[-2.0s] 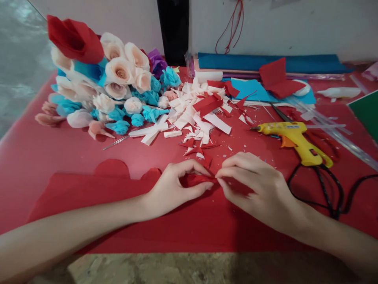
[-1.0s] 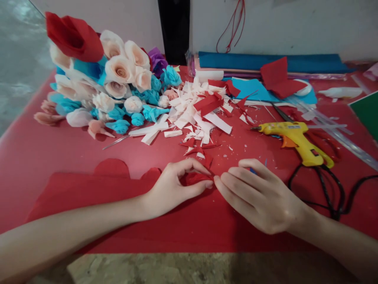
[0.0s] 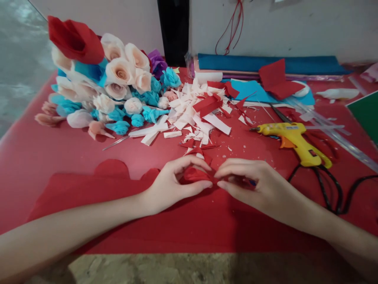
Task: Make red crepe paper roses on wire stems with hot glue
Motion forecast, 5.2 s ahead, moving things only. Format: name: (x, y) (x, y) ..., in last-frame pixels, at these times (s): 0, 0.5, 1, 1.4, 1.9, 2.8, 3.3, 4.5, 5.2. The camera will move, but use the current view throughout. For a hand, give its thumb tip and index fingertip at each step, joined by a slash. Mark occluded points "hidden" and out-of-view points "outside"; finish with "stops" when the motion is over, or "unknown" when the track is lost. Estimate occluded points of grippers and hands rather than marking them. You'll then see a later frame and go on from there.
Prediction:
red crepe paper rose on wire stem: (198, 176) (213, 156) (216, 156) (215, 156) (215, 156) (212, 161) stops
left hand: (210, 184)/(210, 171) (213, 177)/(215, 172) (211, 174)/(214, 179) (211, 173)/(213, 177) (212, 173)/(213, 177) (214, 176)/(207, 182) stops
right hand: (221, 181)/(217, 184) (218, 184)/(220, 181) (213, 178)/(212, 181) (216, 173)/(213, 186) (216, 171)/(215, 187) (213, 174)/(218, 185) stops

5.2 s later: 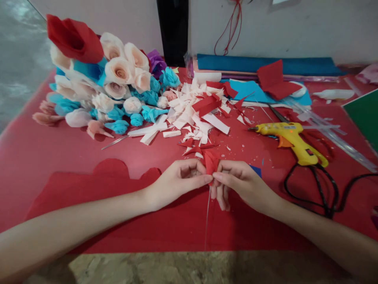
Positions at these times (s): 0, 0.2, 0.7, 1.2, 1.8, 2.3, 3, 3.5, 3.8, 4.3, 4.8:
red crepe paper rose on wire stem: (211, 162) (212, 162) (211, 162) (212, 161) (209, 156) (214, 157) (205, 176) (202, 178) (205, 174) (204, 176) (203, 178)
left hand: (213, 178)/(205, 183) (213, 178)/(206, 183) (213, 178)/(204, 184) (212, 173)/(208, 180) (209, 172)/(207, 178) (206, 169)/(204, 171) (206, 184)/(213, 170) (207, 184)/(212, 175) (206, 177)/(212, 174) (207, 184)/(211, 174) (208, 187)/(212, 179)
right hand: (212, 175)/(218, 184) (213, 175)/(218, 184) (213, 173)/(218, 186) (216, 167)/(218, 181) (210, 178)/(212, 191) (221, 172)/(233, 190) (226, 186)/(230, 196) (225, 185)/(226, 200) (219, 181)/(215, 191) (216, 185)/(213, 194) (215, 186)/(212, 194)

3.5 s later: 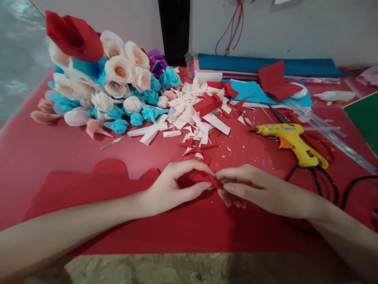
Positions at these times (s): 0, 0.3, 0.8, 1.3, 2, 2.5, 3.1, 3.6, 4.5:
right hand: (225, 186)/(227, 201) (220, 183)/(216, 192) (217, 186)/(213, 195) (216, 187)/(212, 195) (215, 187)/(214, 197) (228, 185)/(218, 185) (227, 182)/(237, 190) (230, 164)/(228, 174) (235, 169)/(236, 174)

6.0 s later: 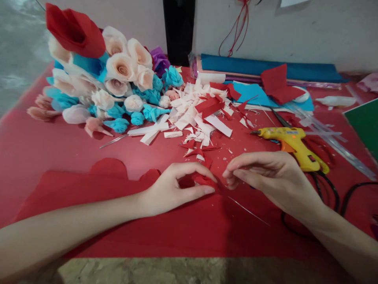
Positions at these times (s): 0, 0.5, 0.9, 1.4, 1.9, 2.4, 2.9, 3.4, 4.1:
red crepe paper rose on wire stem: (204, 181) (204, 181) (204, 180) (204, 181) (204, 181) (204, 181) (205, 181) (205, 176) (216, 183)
left hand: (212, 190)/(215, 183) (212, 190)/(215, 182) (213, 189)/(215, 183) (212, 188)/(214, 183) (212, 187)/(214, 182) (212, 190)/(214, 184) (213, 191)/(215, 184) (213, 186)/(214, 176) (224, 202)/(230, 204)
right hand: (235, 174)/(230, 171) (242, 171)/(230, 179) (233, 181)/(230, 178) (238, 178)/(233, 182) (250, 170)/(254, 188) (245, 167)/(241, 178) (239, 155)/(247, 174) (225, 185)/(218, 193) (223, 206)/(212, 197)

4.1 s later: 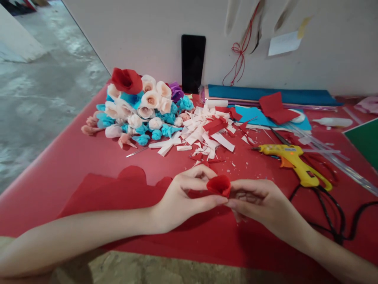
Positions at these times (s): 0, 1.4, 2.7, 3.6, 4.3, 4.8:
red crepe paper rose on wire stem: (219, 186) (218, 168) (256, 213) (263, 188) (264, 193) (248, 181)
red crepe paper petal: hidden (166, 183) (190, 190) (242, 182) (238, 190) (232, 181)
left hand: (225, 201)/(229, 202) (177, 171)/(182, 178) (177, 173)/(180, 171) (243, 184)/(275, 175) (252, 200)/(274, 184) (247, 194)/(265, 188)
right hand: (224, 204)/(216, 199) (224, 185)/(226, 187) (238, 212)/(239, 211) (245, 196)/(249, 195) (241, 195)/(242, 191) (240, 197)/(238, 187)

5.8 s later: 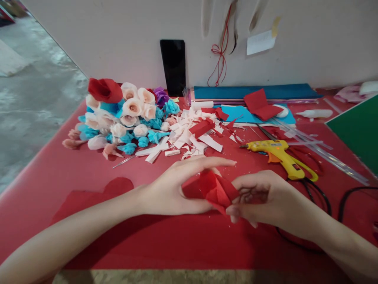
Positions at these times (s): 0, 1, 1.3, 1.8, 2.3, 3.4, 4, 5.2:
red crepe paper rose on wire stem: (219, 192) (216, 187) (216, 194) (226, 200) (223, 194) (227, 203) (226, 202) (206, 200)
red crepe paper petal: (198, 187) (199, 186) (199, 194) (208, 204) (210, 190) hidden hidden hidden
left hand: (216, 205)/(235, 164) (217, 200)/(228, 166) (220, 204)/(224, 194) (216, 198)/(223, 200) (219, 197)/(224, 200) (218, 211)/(224, 210) (214, 204)/(223, 209) (200, 202)/(205, 201)
right hand: (228, 214)/(238, 212) (225, 201)/(230, 205) (229, 203)/(237, 207) (230, 208)/(233, 210) (232, 210)/(247, 219) (238, 211)/(238, 219) (237, 211)/(231, 216) (280, 163)/(281, 154)

